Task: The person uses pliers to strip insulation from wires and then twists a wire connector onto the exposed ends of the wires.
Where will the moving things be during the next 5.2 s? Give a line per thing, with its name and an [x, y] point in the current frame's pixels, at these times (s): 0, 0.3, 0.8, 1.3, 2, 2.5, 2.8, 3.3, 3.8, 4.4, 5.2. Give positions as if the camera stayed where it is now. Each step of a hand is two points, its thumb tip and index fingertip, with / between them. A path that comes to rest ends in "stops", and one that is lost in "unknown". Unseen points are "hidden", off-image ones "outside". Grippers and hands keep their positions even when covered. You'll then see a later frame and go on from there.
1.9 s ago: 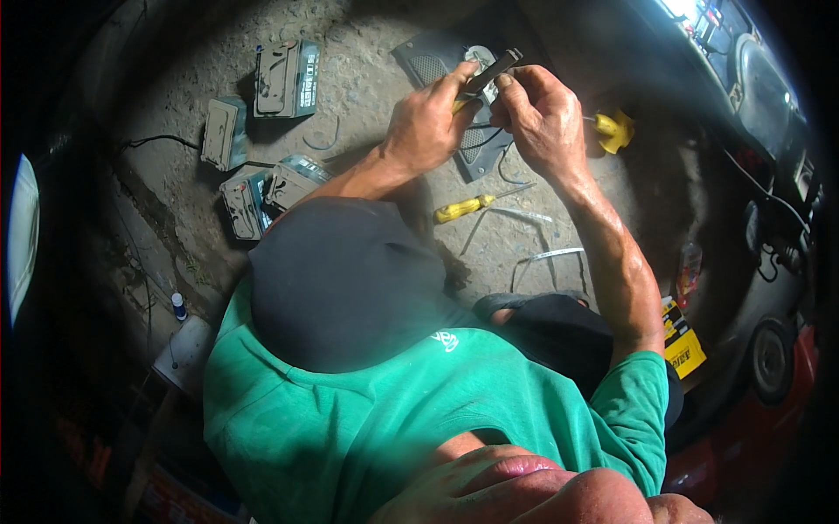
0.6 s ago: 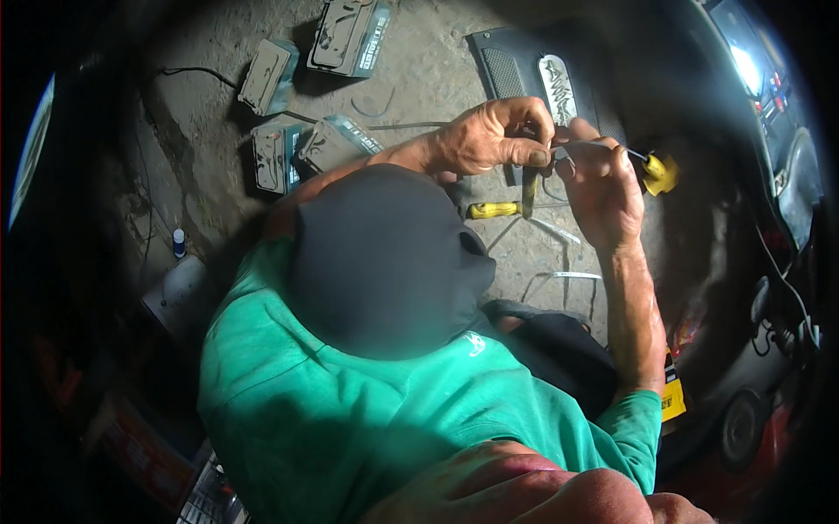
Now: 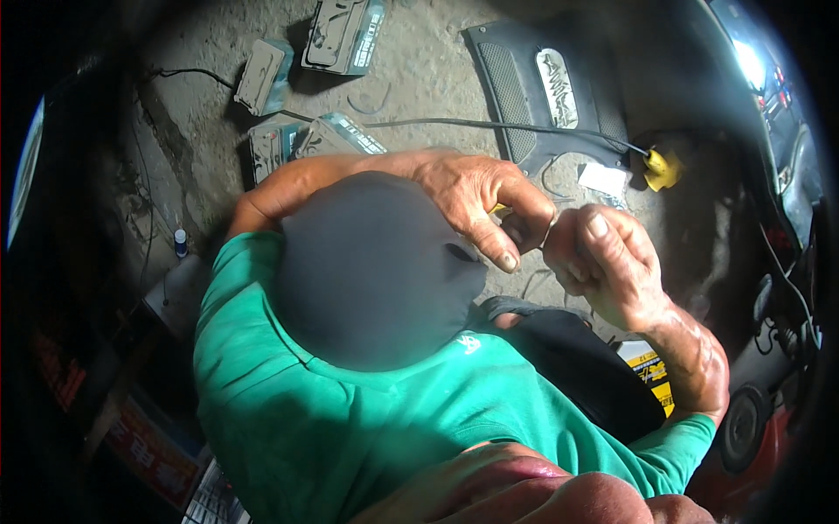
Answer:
yellow-handled pliers: [511, 225] [439, 169] [353, 126] [313, 109] [392, 108] [464, 116] [510, 124] [510, 131] [516, 132] [533, 126] [549, 185]
short blue wire: [548, 233] hidden hidden hidden hidden hidden [548, 131] [546, 133] [542, 140] hidden hidden
left hand: [496, 261]/[494, 244] [432, 101]/[422, 124] [465, 137]/[455, 129] [398, 88]/[380, 81] [452, 91]/[441, 79] [468, 106]/[505, 105] [496, 161]/[501, 165] [505, 164]/[514, 162] [515, 163]/[514, 151] [523, 154]/[530, 148] [577, 197]/[556, 197]
right hand: [599, 211]/[586, 263] [739, 201]/[726, 231] [652, 158]/[638, 193] [542, 174]/[554, 171] [528, 172]/[542, 170] [521, 197]/[536, 191] [522, 200]/[530, 189] [520, 205]/[528, 190] [515, 199]/[526, 191] [526, 199]/[541, 195] [578, 255]/[563, 260]

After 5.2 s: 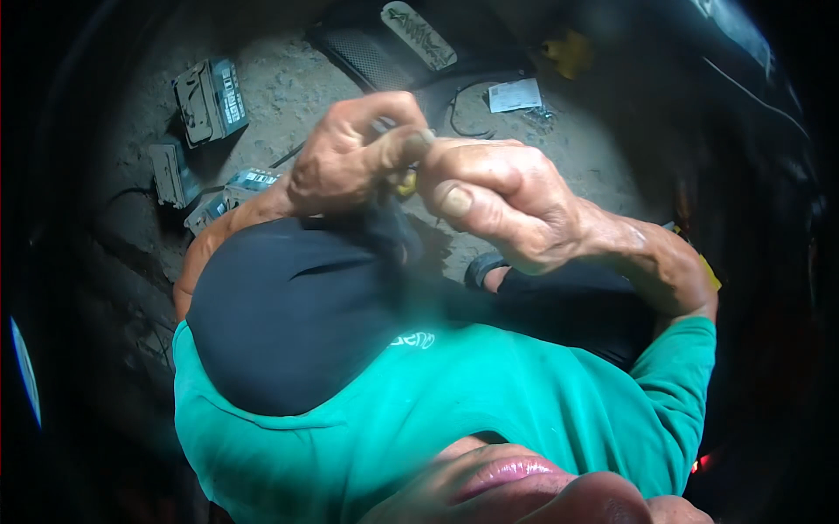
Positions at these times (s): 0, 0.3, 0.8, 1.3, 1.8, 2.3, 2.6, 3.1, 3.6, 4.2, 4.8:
yellow-handled pliers: [391, 147] [398, 138] [385, 176] [287, 194] [361, 111] [378, 147] [294, 131] hidden hidden [342, 76] [374, 75]
short blue wire: hidden hidden [424, 173] [678, 93] [576, 113] [518, 90] [514, 90] [465, 60] [465, 47] stops
short blue wire: hidden hidden hidden hidden [458, 60] [458, 60] [458, 60] [424, 71] [398, 80] [384, 51] [387, 54]
left hand: [418, 141]/[417, 151] [447, 167]/[438, 159] [422, 202]/[424, 185] [206, 153]/[220, 177] [432, 125]/[442, 105] [460, 78]/[464, 79] [335, 45]/[339, 56] [343, 116]/[339, 111] [265, 58]/[293, 52] [360, 127]/[384, 125] [388, 112]/[392, 86]
right hand: [437, 208]/[442, 216] [497, 128]/[524, 200] [516, 105]/[550, 179] [702, 94]/[671, 106] [654, 36]/[678, 115] [631, 49]/[588, 94] [525, 111]/[546, 116] [452, 85]/[460, 67] [407, 85]/[404, 94] [394, 65]/[394, 56] [392, 65]/[403, 56]

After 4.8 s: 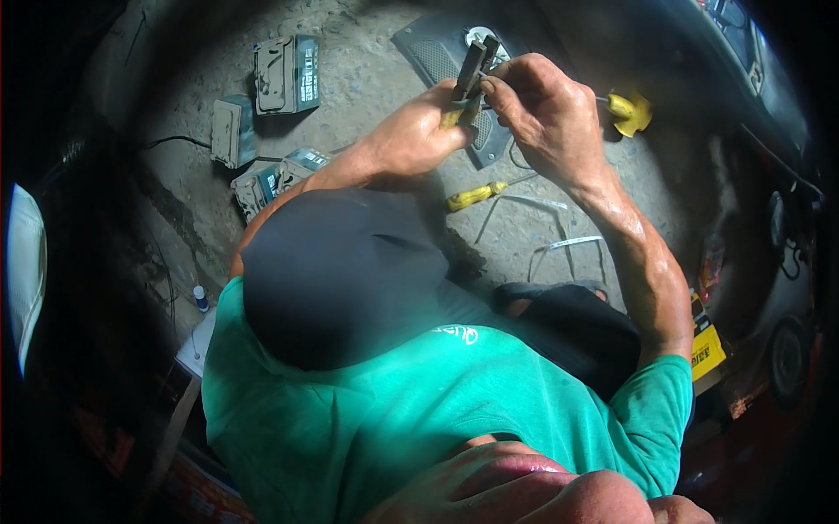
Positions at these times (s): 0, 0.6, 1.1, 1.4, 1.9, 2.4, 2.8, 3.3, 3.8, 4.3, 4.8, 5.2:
yellow-handled pliers: [464, 92] [468, 87] [472, 83] [442, 99] [456, 140] [484, 218] [490, 208] [483, 252] [434, 101] [520, 142] [506, 124] [510, 123]
short blue wire: [488, 79] [496, 77] [493, 74] [488, 88] [533, 107] [558, 152] [579, 199] [572, 259] [671, 179] [644, 126] [581, 158] [559, 153]
left hand: [469, 129]/[476, 106] [466, 114]/[462, 90] [491, 116]/[490, 80] [471, 88]/[492, 67] [466, 104]/[488, 90] [477, 258]/[522, 244] [486, 247]/[512, 234] [472, 279]/[490, 272] [473, 134]/[486, 126] [553, 169]/[551, 166] [560, 147]/[570, 125] [534, 143]/[524, 135]
right hand: [490, 89]/[499, 84] [496, 84]/[502, 78] [488, 89]/[496, 86] [493, 99]/[505, 100] [568, 98]/[525, 114] [591, 222]/[556, 244] [599, 158]/[595, 223] [607, 232]/[586, 287] [731, 126]/[728, 191] [690, 124]/[667, 131] [597, 169]/[582, 163] [564, 161]/[564, 163]

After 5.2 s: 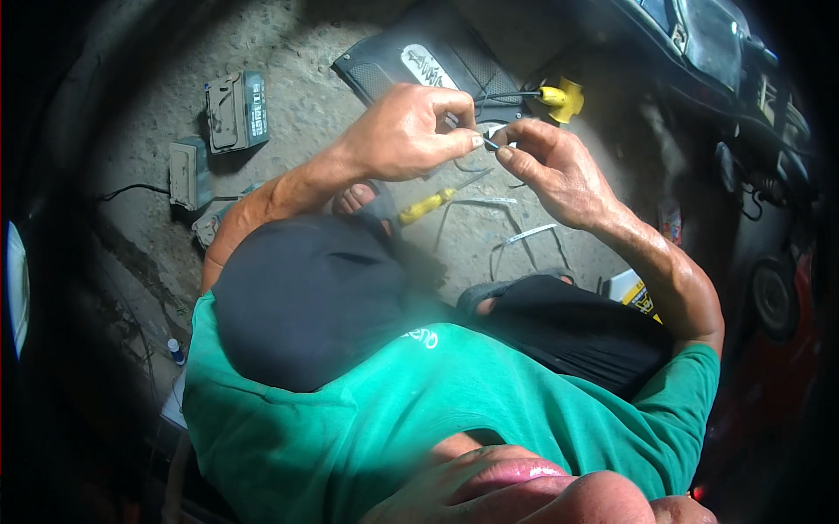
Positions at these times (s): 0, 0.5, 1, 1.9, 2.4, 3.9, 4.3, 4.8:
yellow-handled pliers: [446, 126] [367, 167] [443, 134] [450, 118] [448, 117] [410, 168] [417, 171] [427, 176]
short blue wire: [494, 144] [509, 126] [475, 110] [471, 115] [472, 113] [471, 151] [480, 165] [493, 187]
left hand: [470, 139]/[461, 134] [384, 149]/[399, 150] [448, 168]/[477, 147] [446, 151]/[453, 133] [439, 136]/[431, 118] [447, 141]/[449, 131] [441, 151]/[439, 131] [419, 262]/[437, 254]
right hand: [501, 151]/[502, 154] [517, 139]/[513, 144] [484, 127]/[486, 128] [481, 123]/[480, 120] [479, 123]/[476, 118] [483, 171]/[489, 173] [523, 77]/[494, 115] [495, 186]/[493, 245]

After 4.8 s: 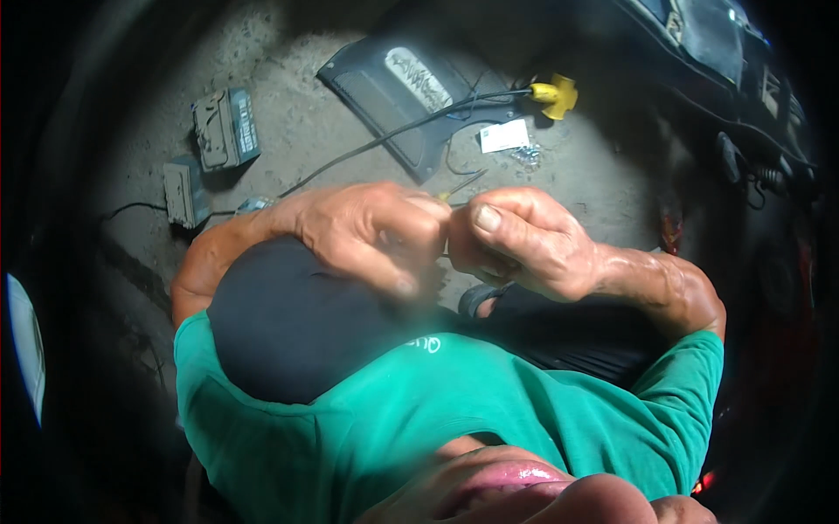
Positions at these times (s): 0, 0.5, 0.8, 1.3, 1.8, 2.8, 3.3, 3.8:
yellow-handled pliers: [412, 197] [420, 204] [414, 204] [260, 205] [347, 183] [453, 151] [448, 150] [451, 159]
short blue wire: [479, 206] [494, 237] [515, 214] [546, 176] [573, 143] [483, 135] [469, 147] hidden
left hand: [407, 285]/[425, 277] [429, 244]/[446, 227] [437, 251]/[438, 233] [247, 199]/[246, 214] [388, 121]/[378, 137] [456, 200]/[473, 181] [459, 192]/[468, 157] [466, 192]/[448, 153]
right hand: [477, 213]/[480, 268] [505, 124]/[494, 206] [537, 128]/[527, 206] [690, 118]/[666, 135] [648, 76]/[659, 143] [473, 237]/[495, 224] [456, 241]/[482, 231] [465, 249]/[486, 231]

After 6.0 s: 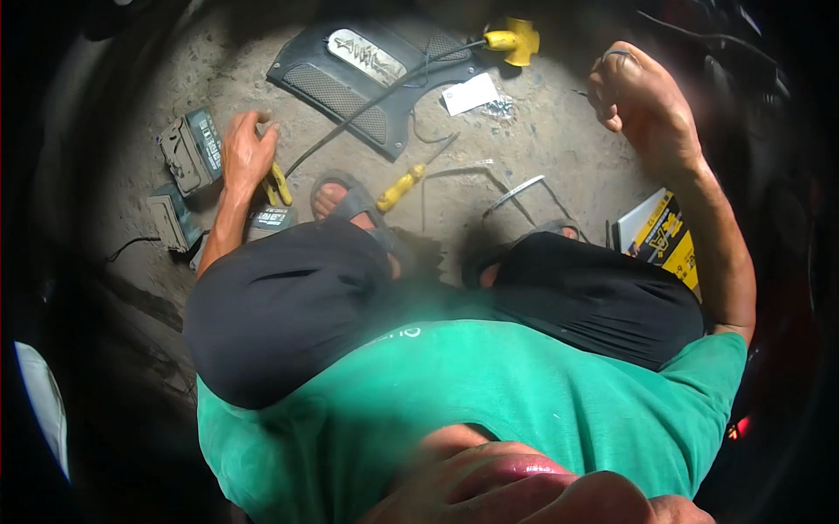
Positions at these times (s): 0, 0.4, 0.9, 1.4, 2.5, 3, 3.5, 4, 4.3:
yellow-handled pliers: [271, 170] [316, 153] stops
short blue wire: [611, 55] [608, 113] [587, 122] hidden hidden [669, 86] hidden hidden hidden
small clear bag of metal connectors: [497, 109] [497, 109] [554, 115] [589, 114] [647, 95] [627, 76] [591, 106] [580, 91] [585, 88]
left hand: [274, 120]/[265, 116] [466, 100]/[454, 88] [557, 119]/[547, 106] [597, 102]/[586, 98] [652, 73]/[651, 73] [607, 50]/[615, 56] [577, 79]/[580, 77] [576, 68]/[584, 75] [584, 72]/[592, 74]
right hand: [628, 62]/[612, 81] [596, 124]/[590, 114] [574, 130]/[575, 124] [602, 117]/[591, 113] [665, 87]/[637, 76] [636, 104]/[641, 95] [587, 118]/[589, 104] [572, 117]/[574, 108] [583, 101]/[588, 88]

